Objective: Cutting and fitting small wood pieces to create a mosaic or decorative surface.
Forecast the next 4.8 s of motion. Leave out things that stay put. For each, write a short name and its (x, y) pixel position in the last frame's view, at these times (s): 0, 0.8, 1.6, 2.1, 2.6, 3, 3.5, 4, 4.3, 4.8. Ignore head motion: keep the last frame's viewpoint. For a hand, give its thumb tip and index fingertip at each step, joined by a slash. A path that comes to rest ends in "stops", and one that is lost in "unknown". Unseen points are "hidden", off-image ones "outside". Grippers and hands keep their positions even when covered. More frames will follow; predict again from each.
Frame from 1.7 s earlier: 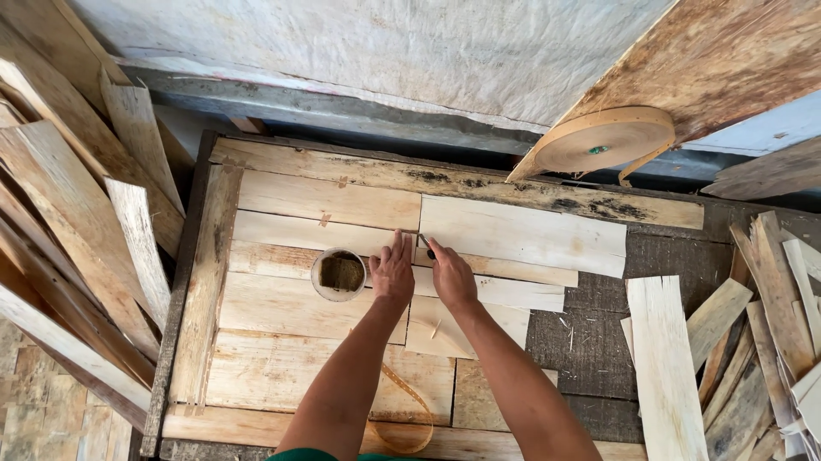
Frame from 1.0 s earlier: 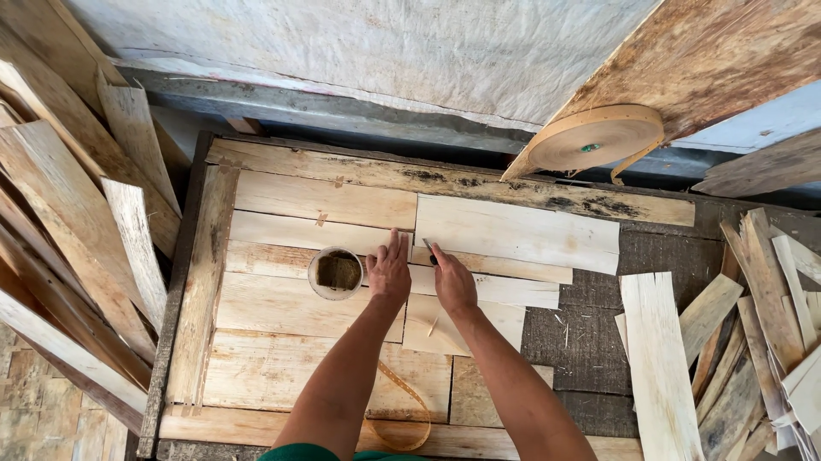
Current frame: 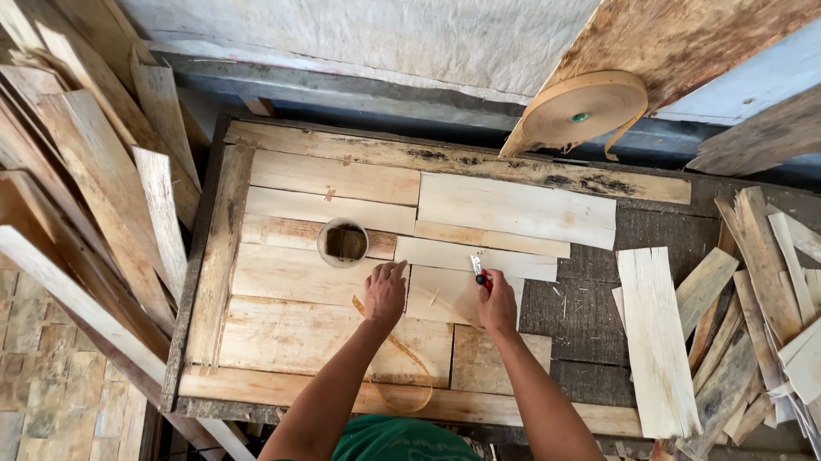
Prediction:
red utility knife: (482, 278) (488, 299) stops
short strip of brown paper tape: hidden hidden hidden (397, 296) (410, 288) (378, 267) (355, 239) (352, 252) (352, 255) (350, 278)
left hand: (405, 280)/(403, 262) (398, 306)/(396, 306) (367, 297)/(373, 293) (390, 302)/(395, 293) (403, 303)/(412, 315) (375, 273)/(385, 283) (344, 255)/(343, 261) (343, 255)/(342, 262) (348, 254)/(343, 264) (342, 281)/(343, 289)
right hand: (482, 287)/(486, 271) (405, 313)/(404, 295) (406, 302)/(406, 302) (403, 297)/(399, 282) (426, 266)/(416, 252) (377, 267)/(376, 272) (348, 242)/(368, 223) (349, 249)/(367, 232) (349, 248)/(369, 238) (354, 245)/(373, 240)

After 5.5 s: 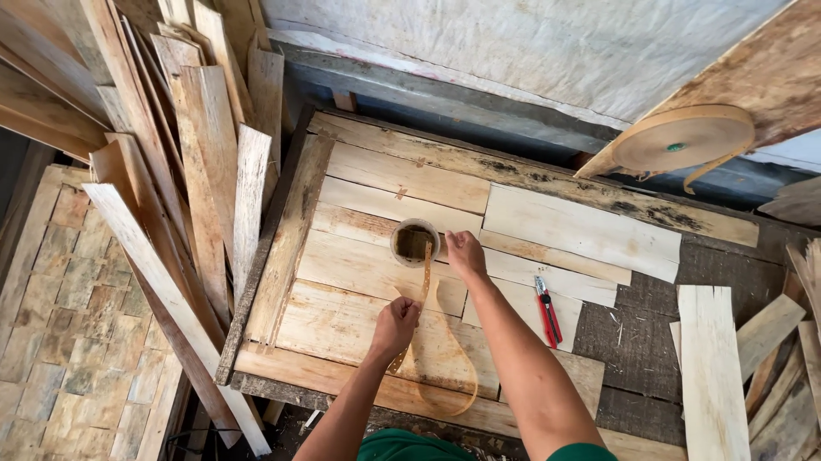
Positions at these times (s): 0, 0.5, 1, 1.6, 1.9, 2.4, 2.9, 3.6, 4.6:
short strip of brown paper tape: (423, 289) (429, 298) (427, 308) (440, 316) (456, 310) (475, 282) (484, 236) (485, 233) (485, 228)
left hand: (417, 303)/(416, 315) (421, 317)/(421, 327) (422, 326)/(421, 336) (433, 334)/(430, 343) (448, 335)/(445, 342) (473, 297)/(466, 294) (485, 241)/(475, 242) (485, 234)/(475, 237) (485, 231)/(472, 232)
right hand: (446, 229)/(454, 236) (440, 255)/(445, 254) (438, 262)/(441, 259) (462, 270)/(461, 272) (477, 268)/(476, 270) (491, 229)/(493, 230) (495, 179)/(497, 180) (496, 174)/(499, 174) (495, 177)/(502, 175)

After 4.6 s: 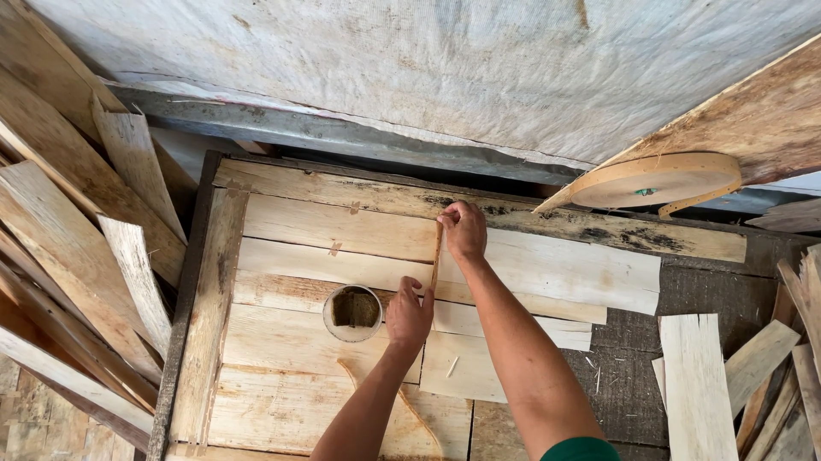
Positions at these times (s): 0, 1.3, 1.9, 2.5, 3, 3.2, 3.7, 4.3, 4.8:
left hand: (431, 289)/(418, 288) (420, 259)/(425, 222) (417, 257)/(425, 222) (417, 255)/(424, 223) (416, 250)/(424, 223) (416, 249)/(424, 222) (421, 249)/(424, 222) (425, 255)/(425, 221) (429, 255)/(425, 221)
right hand: (440, 217)/(447, 214) (438, 210)/(453, 209) (432, 220)/(452, 209) (430, 232)/(451, 210) (430, 245)/(448, 212) (431, 249)/(447, 213) (430, 258)/(443, 219) (431, 270)/(441, 223) (431, 272)/(440, 220)

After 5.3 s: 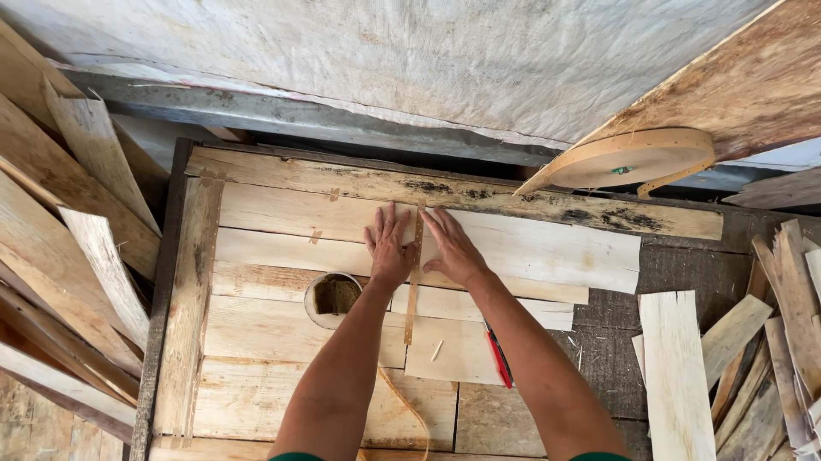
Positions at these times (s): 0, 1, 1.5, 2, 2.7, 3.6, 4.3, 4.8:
red utility knife: (498, 355) (498, 333) (497, 336) (454, 307) (451, 301) stops
right hand: (421, 273)/(420, 211) (489, 326)/(505, 306) (486, 331)/(495, 313) (441, 306)/(444, 284) (440, 303)/(440, 282) (444, 301)/(440, 283) (441, 303)/(442, 280) (438, 299)/(443, 276)

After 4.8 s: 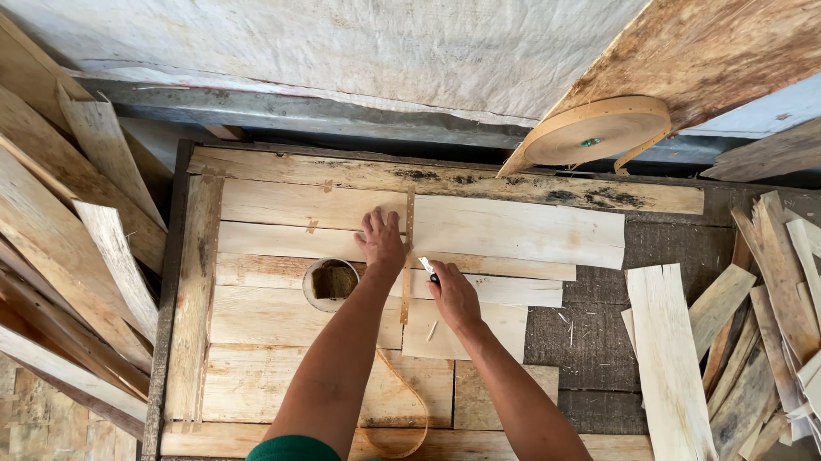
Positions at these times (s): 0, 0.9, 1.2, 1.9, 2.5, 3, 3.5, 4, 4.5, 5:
red utility knife: (434, 275) (457, 248) (456, 248) (456, 248) (455, 252) (443, 268) (444, 286) stops
right hand: (427, 283)/(431, 261) (438, 256)/(425, 241) (437, 257)/(424, 242) (439, 255)/(421, 246) (440, 258)/(423, 249) (439, 274)/(432, 258) (424, 260)/(422, 254) (418, 253)/(418, 250) stops

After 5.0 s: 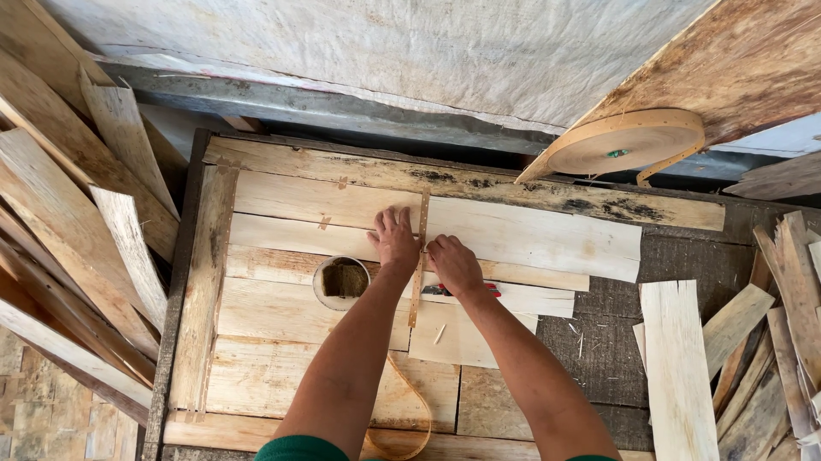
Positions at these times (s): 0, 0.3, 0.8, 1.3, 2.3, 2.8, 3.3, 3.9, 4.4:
red utility knife: (459, 291) (459, 291) (459, 291) (464, 291) (452, 280) stops
right hand: (429, 256)/(431, 252) (426, 258)/(430, 251) (441, 262)/(443, 262) (432, 310)/(439, 305) (452, 284)/(451, 275) stops

